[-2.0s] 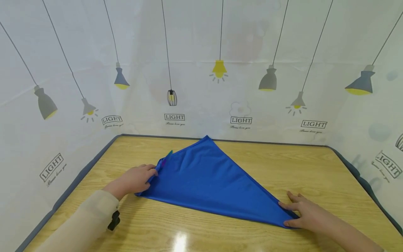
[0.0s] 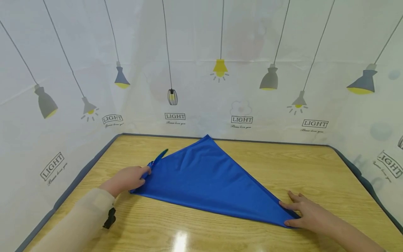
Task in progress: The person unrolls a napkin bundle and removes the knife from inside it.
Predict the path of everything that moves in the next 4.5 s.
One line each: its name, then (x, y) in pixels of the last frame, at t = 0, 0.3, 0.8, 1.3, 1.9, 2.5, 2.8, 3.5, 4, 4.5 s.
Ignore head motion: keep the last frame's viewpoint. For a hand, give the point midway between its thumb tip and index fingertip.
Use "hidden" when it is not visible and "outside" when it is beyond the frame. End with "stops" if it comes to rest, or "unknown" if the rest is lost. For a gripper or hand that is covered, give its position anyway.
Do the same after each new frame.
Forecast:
iridescent table knife: (152, 165) (151, 165) (150, 165) (149, 167) (143, 166) (143, 166) (142, 166) stops
left hand: (150, 176) (149, 177) (148, 176) (148, 176) (140, 174) (139, 174) (138, 174) (131, 174) (123, 175) (115, 177)

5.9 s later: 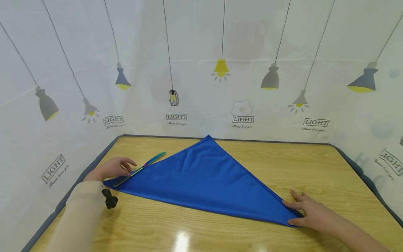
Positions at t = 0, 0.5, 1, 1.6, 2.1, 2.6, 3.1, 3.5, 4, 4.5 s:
blue cloth napkin: (207, 181) (207, 181) (208, 182) (209, 182) (208, 182) (209, 183) (214, 183) stops
iridescent table knife: (141, 168) (142, 168) (143, 168) (142, 169) (145, 168) (145, 169) (148, 171) stops
left hand: (138, 169) (141, 169) (143, 169) (145, 168) (147, 168) (148, 169) (150, 172) (153, 176) (153, 176) (153, 172)

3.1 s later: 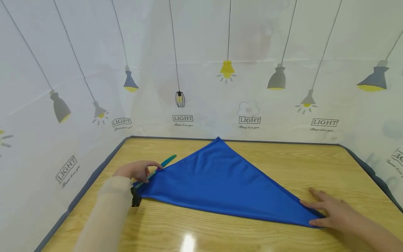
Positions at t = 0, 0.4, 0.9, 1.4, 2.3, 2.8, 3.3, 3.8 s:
iridescent table knife: (156, 172) (158, 174) (158, 176) (156, 173) (155, 155) (154, 157) stops
left hand: (158, 173) (160, 177) (161, 177) (161, 173) (161, 154) (158, 156) stops

